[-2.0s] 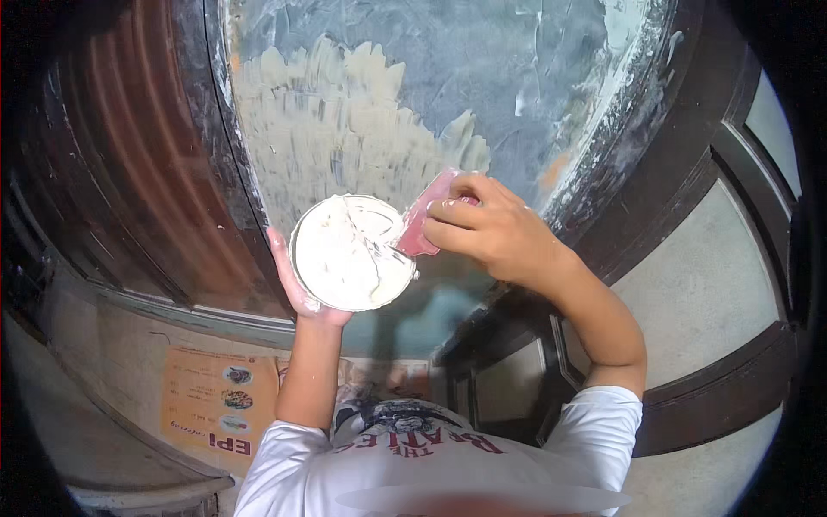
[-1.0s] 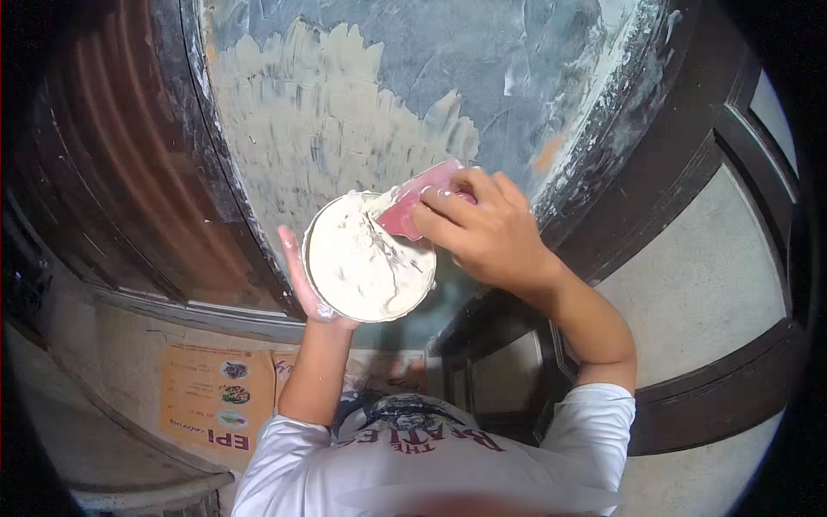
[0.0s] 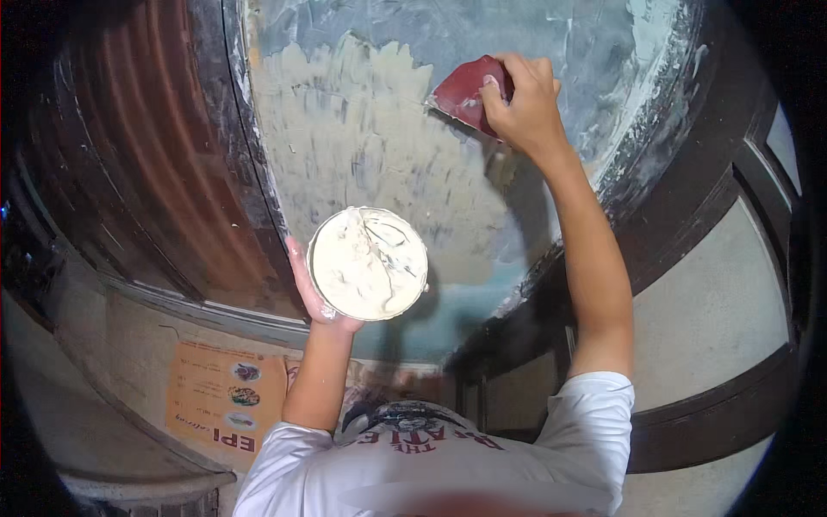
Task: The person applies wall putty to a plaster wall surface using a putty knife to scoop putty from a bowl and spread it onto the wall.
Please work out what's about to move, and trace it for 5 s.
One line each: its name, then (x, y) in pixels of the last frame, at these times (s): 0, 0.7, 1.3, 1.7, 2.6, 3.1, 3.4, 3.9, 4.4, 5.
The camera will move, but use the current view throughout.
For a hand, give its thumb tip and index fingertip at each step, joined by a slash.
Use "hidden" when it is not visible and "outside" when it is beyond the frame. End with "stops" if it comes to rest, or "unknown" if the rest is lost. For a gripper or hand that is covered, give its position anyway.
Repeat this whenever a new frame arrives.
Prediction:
round bowl of white putty: (367, 264) (332, 244) (327, 242) (325, 244) (349, 233) (399, 243) (435, 264) (422, 262) (389, 268) (374, 265)
red plastic putty knife: (470, 94) (487, 76) (467, 95) (473, 97) (442, 149) (478, 210) (496, 220) (490, 206) (487, 102) (475, 99)
left hand: (284, 241)/(353, 208) (255, 221)/(322, 193) (252, 220)/(319, 192) (249, 221)/(316, 193) (269, 202)/(344, 179) (311, 207)/(391, 184) (346, 222)/(428, 203) (336, 227)/(415, 204) (307, 243)/(378, 214) (293, 240)/(361, 212)
right hand: (487, 83)/(487, 64) (499, 66)/(503, 46) (486, 81)/(489, 61) (491, 83)/(494, 64) (492, 158)/(468, 132) (491, 255)/(472, 239) (506, 257)/(487, 238) (522, 229)/(502, 209) (494, 88)/(503, 71) (486, 84)/(494, 70)

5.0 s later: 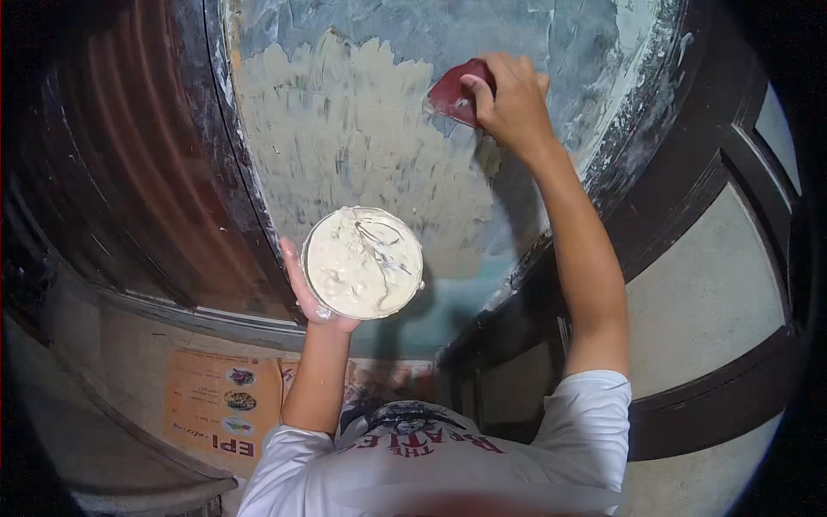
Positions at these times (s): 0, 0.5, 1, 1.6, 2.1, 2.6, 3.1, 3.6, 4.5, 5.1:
round bowl of white putty: (362, 262) (355, 256) (354, 259) (352, 267) (356, 269) (360, 255) (364, 257) (318, 253) (257, 247) (233, 251)
red plastic putty knife: (459, 93) (474, 83) (483, 80) (469, 103) (456, 118) (427, 201) (409, 197) (396, 178) (283, 20) (282, 22)
right hand: (469, 78)/(477, 64) (481, 69)/(490, 58) (489, 68)/(501, 55) (480, 83)/(490, 68) (483, 111)/(481, 95) (448, 248)/(421, 233) (425, 240)/(399, 228) (422, 218)/(400, 202) outside (272, 3)/outside

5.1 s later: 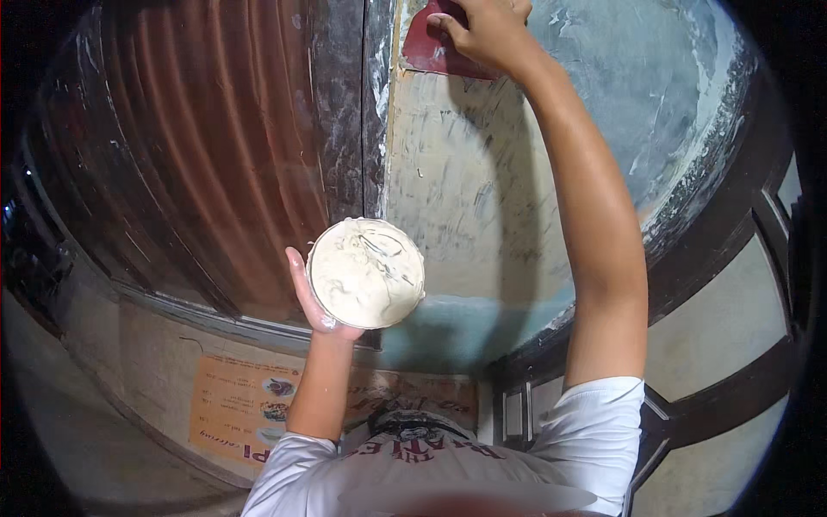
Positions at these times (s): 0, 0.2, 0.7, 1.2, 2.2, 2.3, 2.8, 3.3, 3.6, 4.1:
round bowl of white putty: (366, 274) (365, 274) (356, 274) (352, 274) (360, 275) (363, 275) (374, 268) (402, 247) (427, 253) (447, 259)
red plastic putty knife: (441, 43) (440, 37) (438, 35) (434, 44) (447, 44) (458, 27) (470, 17) (453, 203) (466, 227) (481, 212)
left hand: (285, 251)/(351, 222) (286, 251)/(350, 223) (277, 253)/(344, 224) (273, 252)/(339, 223) (282, 250)/(345, 225) (285, 249)/(347, 225) (293, 239)/(364, 216) (317, 210)/(397, 190) (337, 211)/(424, 192) (359, 217)/(445, 199)
right hand: (435, 19)/(446, 9) (438, 9)/(448, 3) (436, 5)/(444, 2) (434, 15)/(440, 11) (448, 13)/(457, 10) (462, 2)/outside (484, 1)/outside (502, 194)/(469, 193) (513, 216)/(479, 216) (530, 207)/(500, 200)

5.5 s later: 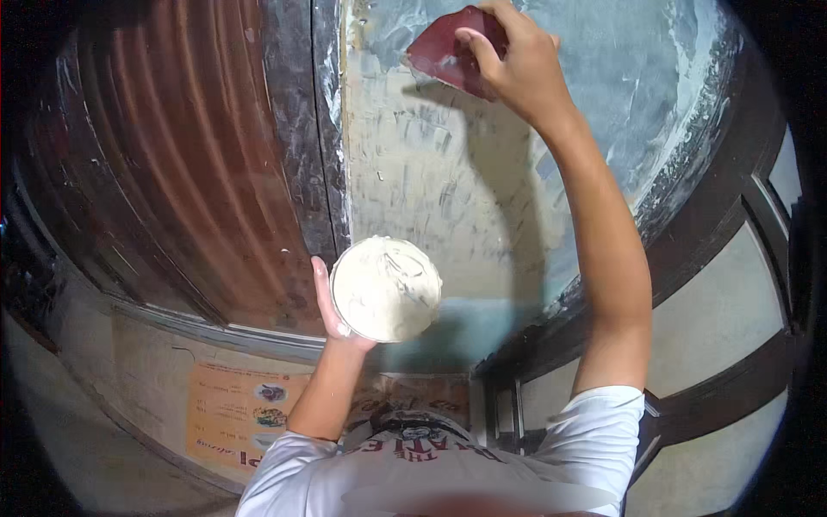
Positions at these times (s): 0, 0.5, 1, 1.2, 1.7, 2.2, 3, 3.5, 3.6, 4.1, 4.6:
round bowl of white putty: (385, 290) (354, 290) (359, 292) (357, 292) (360, 296) (357, 299) (384, 267) (428, 270) (433, 271) (434, 274) (418, 271)
red plastic putty knife: (450, 53) (416, 30) (426, 23) (408, 48) (422, 20) (412, 23) (440, 227) (466, 244) (470, 229) (477, 216) (465, 197)
left hand: (308, 259)/(379, 239) (282, 267)/(345, 244) (288, 266)/(352, 246) (286, 266)/(351, 246) (285, 271)/(350, 249) (283, 277)/(346, 252) (297, 243)/(372, 214) (339, 239)/(419, 213) (343, 240)/(423, 214) (346, 245)/(425, 218) (334, 244)/(409, 218)
right hand: (463, 35)/(474, 17) (424, 10)/outside (434, 7)/outside (423, 26)/(427, 10) (430, 3)/outside (421, 7)/outside (487, 212)/(463, 208) (502, 235)/(486, 228) (508, 226)/(492, 216) (501, 214)/(491, 205) (483, 193)/(477, 180)

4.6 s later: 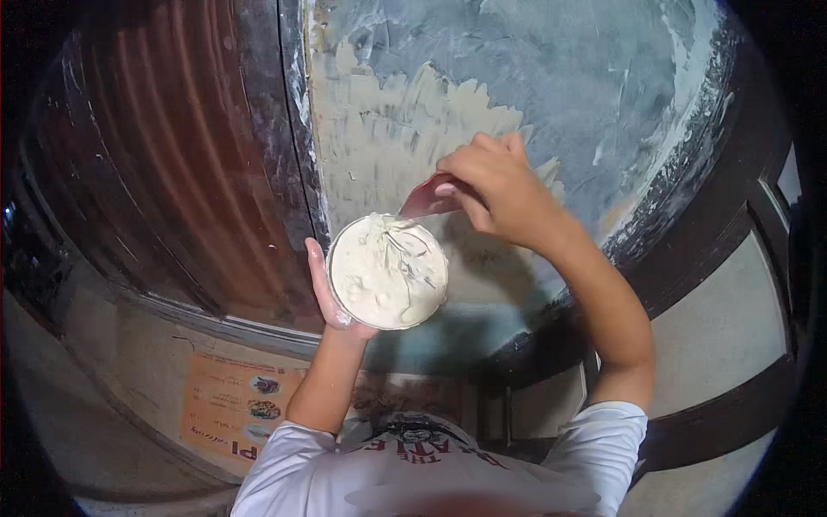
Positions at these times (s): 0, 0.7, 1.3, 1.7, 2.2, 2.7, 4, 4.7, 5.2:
round bowl of white putty: (388, 271) (345, 284) (340, 287) (339, 288) (345, 290) (353, 276) (450, 275) (396, 279) (361, 274)
red plastic putty knife: (430, 196) (393, 24) (394, 28) (394, 35) (396, 32) (422, 3) (514, 212) (431, 43) (414, 40)
left hand: (305, 240)/(381, 218) (276, 261)/(338, 240) (273, 262)/(335, 243) (271, 265)/(333, 243) (273, 265)/(338, 244) (273, 251)/(343, 227) (358, 244)/(442, 215) (312, 257)/(384, 228) (280, 255)/(348, 225)
right hand: (451, 193)/(444, 180) outside (405, 1)/outside (407, 5)/outside (407, 11)/outside outside (542, 228)/(522, 218) (429, 14)/(449, 2) (410, 15)/(427, 0)

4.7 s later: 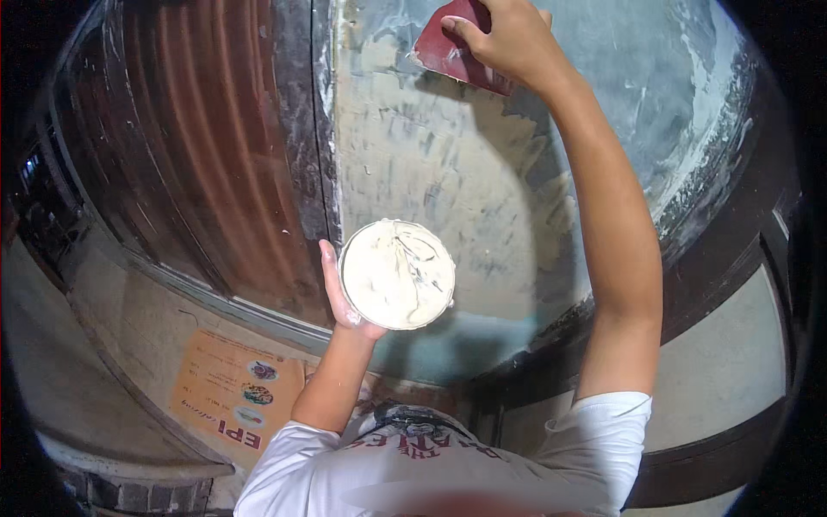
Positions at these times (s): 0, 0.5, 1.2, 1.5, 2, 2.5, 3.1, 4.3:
round bowl of white putty: (397, 274) (364, 265) (350, 268) (351, 267) (352, 266) (348, 267) (348, 270) (351, 273)
red plastic putty knife: (452, 49) (437, 46) (433, 49) (444, 38) (446, 28) (432, 42) (429, 46) (461, 34)
left hand: (319, 242)/(392, 223) (289, 237)/(358, 217) (281, 238)/(348, 222) (282, 236)/(350, 221) (283, 237)/(351, 221) (278, 239)/(345, 219) stops
right hand: (451, 21)/(472, 11) (435, 21)/(453, 8) (435, 19)/(455, 10) (443, 13)/(463, 6) (446, 1)/outside (429, 14)/(450, 2) (431, 21)/(451, 12) (461, 11)/(484, 2)

